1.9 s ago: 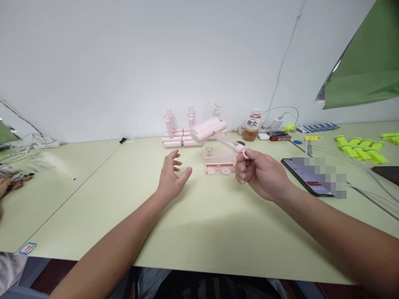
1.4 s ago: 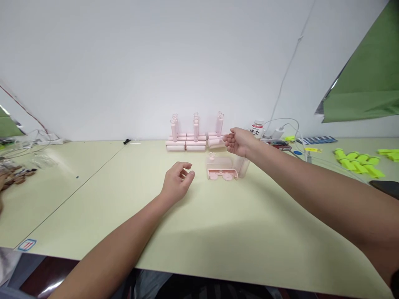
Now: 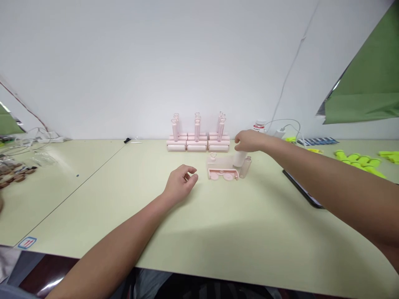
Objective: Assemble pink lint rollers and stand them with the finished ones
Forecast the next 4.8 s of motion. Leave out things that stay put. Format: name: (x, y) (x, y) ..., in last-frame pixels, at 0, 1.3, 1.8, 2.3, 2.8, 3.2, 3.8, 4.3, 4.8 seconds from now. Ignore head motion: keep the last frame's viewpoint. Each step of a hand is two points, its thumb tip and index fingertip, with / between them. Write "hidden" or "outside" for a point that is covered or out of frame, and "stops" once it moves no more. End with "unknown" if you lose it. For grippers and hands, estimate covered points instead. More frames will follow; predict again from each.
white adhesive roll: (239, 158) (201, 181) (204, 186) (206, 187) (204, 187) (206, 187) (204, 181) (196, 180) (196, 182)
round pink end cap: (229, 176) hidden (219, 184) (216, 183) (215, 182) (216, 183) (213, 175) hidden hidden
left hand: (196, 175)/(197, 174) (204, 190)/(206, 182) (206, 196)/(211, 185) (210, 198)/(216, 185) (211, 197)/(214, 184) (212, 198)/(216, 184) (212, 191)/(210, 180) (203, 179)/(196, 164) (187, 168)/(186, 169)
right hand: (234, 148)/(237, 145) (225, 192)/(225, 196) (218, 182)/(213, 177) (217, 184)/(211, 178) (216, 190)/(211, 178) (216, 189)/(213, 180) (216, 190)/(215, 169) (217, 188)/(212, 178) (217, 191)/(215, 187)

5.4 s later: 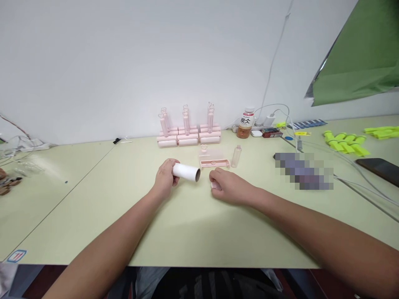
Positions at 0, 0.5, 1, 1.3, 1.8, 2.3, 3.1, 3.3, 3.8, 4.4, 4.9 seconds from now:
white adhesive roll: (186, 172) (186, 172) (188, 173) (191, 175) (193, 176) (199, 179) (195, 175) (197, 178) (190, 173) (184, 168) (186, 170)
round pink end cap: (213, 184) (212, 187) (210, 177) (207, 177) (208, 177) (211, 174) (205, 166) hidden hidden hidden hidden
pink roller frame: (214, 163) (214, 163) (214, 163) (214, 163) (214, 163) (214, 163) (214, 163) (214, 163) (213, 164) (205, 185) (219, 199)
left hand: (176, 162)/(179, 165) (175, 161)/(179, 165) (176, 162)/(181, 166) (179, 163)/(183, 168) (181, 164)/(185, 169) (197, 176)/(192, 183) (201, 182)/(196, 176) (203, 191)/(197, 161) (197, 183)/(189, 158) (190, 170)/(181, 155) (190, 168)/(181, 155)
right hand: (216, 188)/(214, 187) (214, 190)/(217, 191) (207, 183)/(217, 187) (207, 184)/(215, 188) (206, 184)/(215, 188) (209, 178)/(217, 183) (208, 184)/(208, 175) (206, 186)/(206, 178) (222, 176)/(223, 166) (220, 177)/(217, 178) (211, 178)/(217, 185)

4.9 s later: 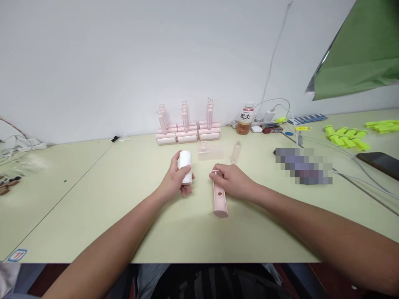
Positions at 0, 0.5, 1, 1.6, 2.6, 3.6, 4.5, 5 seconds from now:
white adhesive roll: (185, 167) (190, 171) (196, 176) (196, 183) (200, 190) (198, 180) (184, 166) (182, 168)
pink roller frame: (219, 196) (213, 195) (208, 190) (204, 193) (213, 184) (209, 178) (191, 168) (190, 169)
clear tube handle: (236, 152) (236, 152) (236, 152) (236, 152) (236, 152) (236, 152) (237, 151) (219, 165)
left hand: (190, 165)/(180, 152) (194, 169)/(188, 158) (203, 176)/(195, 160) (200, 190)/(203, 165) (214, 201)/(202, 187) (208, 188)/(199, 179) (191, 166)/(185, 166) (185, 159)/(184, 164)
right hand: (211, 174)/(217, 181) (208, 172)/(217, 180) (208, 169)/(212, 177) (207, 171)/(206, 180) (204, 193)/(213, 193) (203, 186)/(202, 179) (232, 155)/(236, 145) (216, 170)/(213, 166)

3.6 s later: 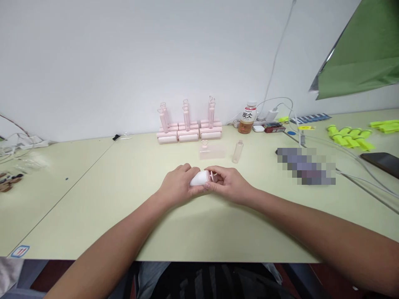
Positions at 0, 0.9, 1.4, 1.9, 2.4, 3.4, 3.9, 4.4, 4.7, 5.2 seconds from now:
white adhesive roll: (199, 179) (185, 164) (183, 167) (184, 168) (185, 169) (185, 170) (184, 171) (184, 171) (185, 172) (187, 175)
pink roller frame: (211, 177) (192, 167) (191, 168) (192, 169) (194, 170) (194, 171) (193, 172) (193, 172) (195, 172) (196, 177)
clear tube handle: (238, 151) (238, 150) (220, 164) (244, 152) (254, 144) (211, 171) (211, 171) (211, 172) (214, 172) (216, 176)
left hand: (209, 187)/(200, 178) (192, 165)/(186, 165) (186, 158)/(185, 163) (189, 159)/(187, 164) (189, 160)/(187, 165) (188, 158)/(190, 167) (186, 158)/(190, 166) (186, 158)/(194, 170) (190, 162)/(191, 165) (198, 170)/(194, 166)
right hand: (204, 185)/(203, 178) (234, 155)/(237, 144) (218, 169)/(214, 165) (240, 153)/(243, 153) (248, 147)/(253, 147) (213, 177)/(209, 170) (217, 176)/(211, 171) (218, 176)/(211, 172) (216, 176)/(210, 171) (218, 179)/(211, 175)

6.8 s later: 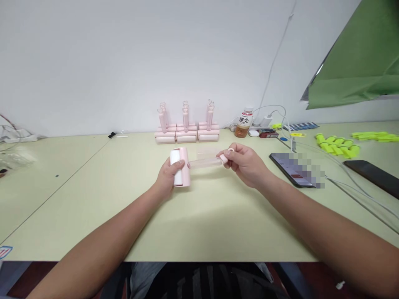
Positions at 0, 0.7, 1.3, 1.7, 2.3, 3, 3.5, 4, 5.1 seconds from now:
white adhesive roll: (176, 167) (181, 173) (183, 174) (181, 170) (194, 175) (203, 160) (202, 162) (205, 159) hidden
pink roller frame: (185, 167) (191, 173) (194, 174) (190, 170) (205, 180) (214, 166) (213, 169) (214, 164) (212, 155)
clear tube handle: (205, 163) (212, 172) (213, 171) (209, 170) (224, 192) (228, 183) (228, 186) (227, 181) (213, 141)
pink heart-loop handle cap: (226, 156) (234, 173) (235, 171) (225, 172) (246, 207) (241, 201) (241, 204) (239, 199) (213, 127)
translucent roller cover: (209, 153) (209, 153) (209, 153) (209, 153) (209, 153) (193, 148) (200, 158) (205, 157) (207, 163)
left hand: (186, 161)/(183, 160) (192, 166)/(188, 164) (193, 166)/(188, 163) (187, 160)/(186, 163) (195, 152)/(195, 167) (193, 150)/(192, 146) (201, 166)/(201, 159) (201, 175)/(191, 158) (197, 170)/(193, 160)
right hand: (224, 150)/(232, 155) (229, 159)/(220, 167) (228, 157)/(227, 166) (218, 164)/(216, 171) (211, 197)/(213, 197) (208, 172)/(214, 182) (207, 175)/(213, 186) (213, 165)/(208, 179) (204, 169)/(202, 160)

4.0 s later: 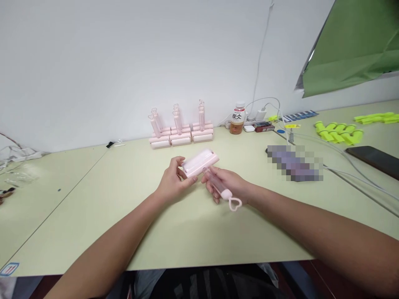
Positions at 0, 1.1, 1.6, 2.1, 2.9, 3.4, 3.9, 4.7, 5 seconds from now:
pink roller frame: (203, 167) (203, 156) (203, 139) stops
clear tube handle: (216, 183) (203, 143) (203, 126) stops
pink heart-loop handle cap: (232, 200) (203, 128) (204, 113) stops
translucent roller cover: (198, 159) (203, 164) (203, 145) stops
pink lint roller: (180, 137) (180, 137) (180, 137) (180, 137) (180, 132) (186, 155) (196, 166) (196, 184) (192, 196)
translucent roller cover: (181, 142) (181, 142) (181, 142) (181, 142) (177, 140) (174, 157) (187, 164) (180, 160) (195, 166)
left hand: (196, 177)/(185, 161) (192, 172)/(188, 162) (193, 175)/(192, 170) (193, 177)/(193, 173) (192, 173)/(191, 170) (186, 163)/(182, 157) (192, 169)/(186, 167) (182, 168)/(173, 156) (188, 173)/(183, 157)
right hand: (206, 166)/(203, 181) (199, 170)/(197, 161) (199, 150)/(200, 142) (196, 147)/(193, 141) (179, 133)/(175, 118) (201, 171)/(202, 143) (210, 169)/(208, 165) (201, 190)/(203, 193) (198, 202)/(202, 204)

